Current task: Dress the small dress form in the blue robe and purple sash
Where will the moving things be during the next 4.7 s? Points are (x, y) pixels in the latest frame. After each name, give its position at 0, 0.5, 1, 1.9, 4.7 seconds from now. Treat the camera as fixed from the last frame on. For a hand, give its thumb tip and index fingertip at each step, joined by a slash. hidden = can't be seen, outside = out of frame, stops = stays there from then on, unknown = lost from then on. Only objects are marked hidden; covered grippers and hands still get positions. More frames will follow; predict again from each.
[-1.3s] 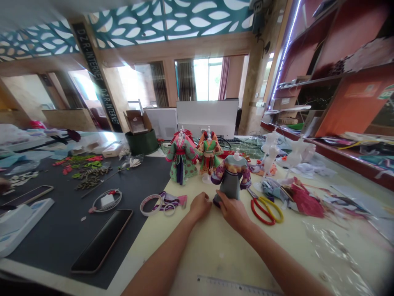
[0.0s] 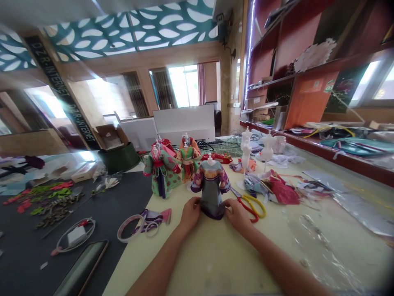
left hand: (199, 204)/(203, 200) (191, 182)/(192, 184) (185, 173)/(185, 171) (200, 170)/(200, 171) (196, 216)/(196, 215)
right hand: (228, 209)/(224, 207) (233, 181)/(227, 183) (238, 172)/(237, 170) (225, 167)/(224, 169) (338, 242)/(324, 237)

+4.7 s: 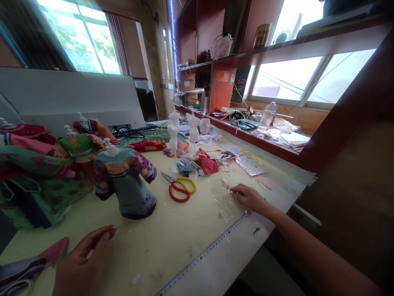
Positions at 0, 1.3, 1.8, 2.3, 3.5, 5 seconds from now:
left hand: (108, 232)/(110, 229) (225, 222)/(223, 210) (236, 212)/(229, 202) (236, 213)/(229, 203) (243, 216)/(235, 194) (240, 211)/(233, 200)
right hand: (236, 193)/(230, 192) (232, 190)/(231, 192) (233, 189)/(233, 192) (235, 189)/(235, 192) (231, 192)/(233, 194) (235, 185)/(235, 185)

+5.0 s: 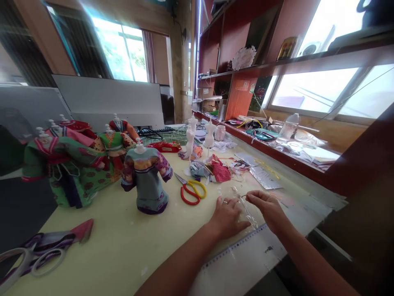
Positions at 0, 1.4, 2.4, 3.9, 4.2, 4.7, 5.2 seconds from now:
blue and purple robe on small dress form: (147, 178) (147, 178) (140, 187) (138, 187) (139, 187) stops
left hand: (251, 224)/(244, 212) (142, 176)/(148, 178) (127, 148)/(129, 151) (126, 153)/(130, 153) (127, 152)/(130, 151) (128, 150)/(132, 151) (129, 149)/(134, 150)
right hand: (248, 195)/(248, 196) (152, 172)/(156, 175) (138, 147)/(140, 150) (141, 153)/(137, 156) (139, 152)/(138, 155) (141, 150)/(141, 152) (142, 148)/(142, 150)

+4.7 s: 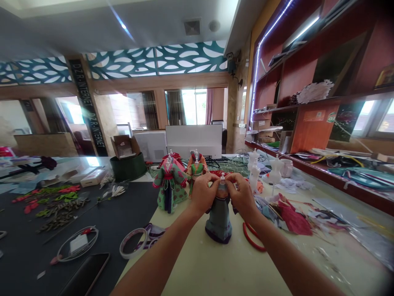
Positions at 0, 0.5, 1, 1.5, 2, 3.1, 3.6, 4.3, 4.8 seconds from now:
left hand: (219, 179)/(221, 180) (219, 178)/(221, 179) (220, 178)/(221, 179) (220, 181)/(223, 178) (217, 181)/(219, 175) (221, 244)/(219, 263) (230, 259)/(232, 259) (240, 276)/(242, 277) (240, 277)/(241, 277)
right hand: (228, 180)/(227, 182) (228, 178)/(226, 180) (228, 179)/(227, 180) (228, 180)/(224, 180) (230, 182)/(226, 173) (241, 262)/(237, 266) (239, 273)/(233, 267) outside outside

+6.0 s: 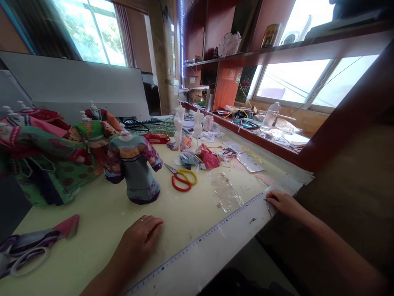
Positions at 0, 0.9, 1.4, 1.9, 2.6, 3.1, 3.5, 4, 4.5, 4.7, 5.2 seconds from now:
small purple fabric strip: (268, 191) (259, 183) (138, 201) (131, 204) (133, 206) (130, 214) (130, 219) (133, 214) (123, 208) (128, 211) (131, 213)
left hand: (161, 226)/(163, 225) (160, 223)/(163, 223) (148, 204)/(153, 194) (139, 205)/(143, 206) (141, 206)/(142, 211) (141, 210)/(142, 215) (143, 213)/(145, 218) (141, 210)/(144, 214) (129, 207)/(130, 210) (132, 210)/(133, 213) (140, 210)/(141, 213)
right hand: (267, 198)/(268, 201) (261, 184)/(263, 188) (151, 196)/(157, 199) (147, 199)/(152, 203) (147, 202)/(151, 205) (147, 202)/(145, 205) (144, 210)/(149, 216) (149, 201)/(153, 207) (151, 209)/(152, 208) (149, 205)/(148, 208) (146, 209)/(147, 214)

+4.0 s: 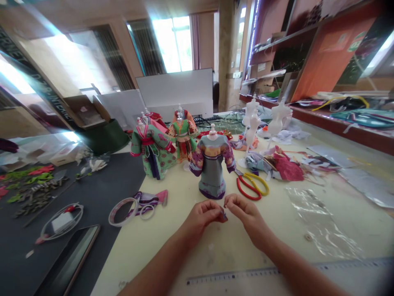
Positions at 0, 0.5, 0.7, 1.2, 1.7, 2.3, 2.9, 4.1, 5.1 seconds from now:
small purple fabric strip: (224, 215) (216, 206) (219, 209) (221, 213) (225, 206) (224, 203) (225, 210) (228, 203) (230, 199)
left hand: (222, 209)/(222, 213) (211, 202)/(211, 205) (214, 206)/(214, 208) (220, 208)/(219, 210) (220, 206)/(219, 209) (219, 204)/(217, 203) (220, 203)/(224, 203) (218, 203)/(219, 209) (218, 203)/(218, 205)
right hand: (229, 202)/(231, 209) (226, 209)/(227, 208) (227, 206)/(224, 208) (225, 209)/(225, 214) (229, 201)/(230, 206) (230, 200)/(231, 207) (229, 203)/(229, 208) (231, 199)/(226, 201) (233, 197)/(230, 195)

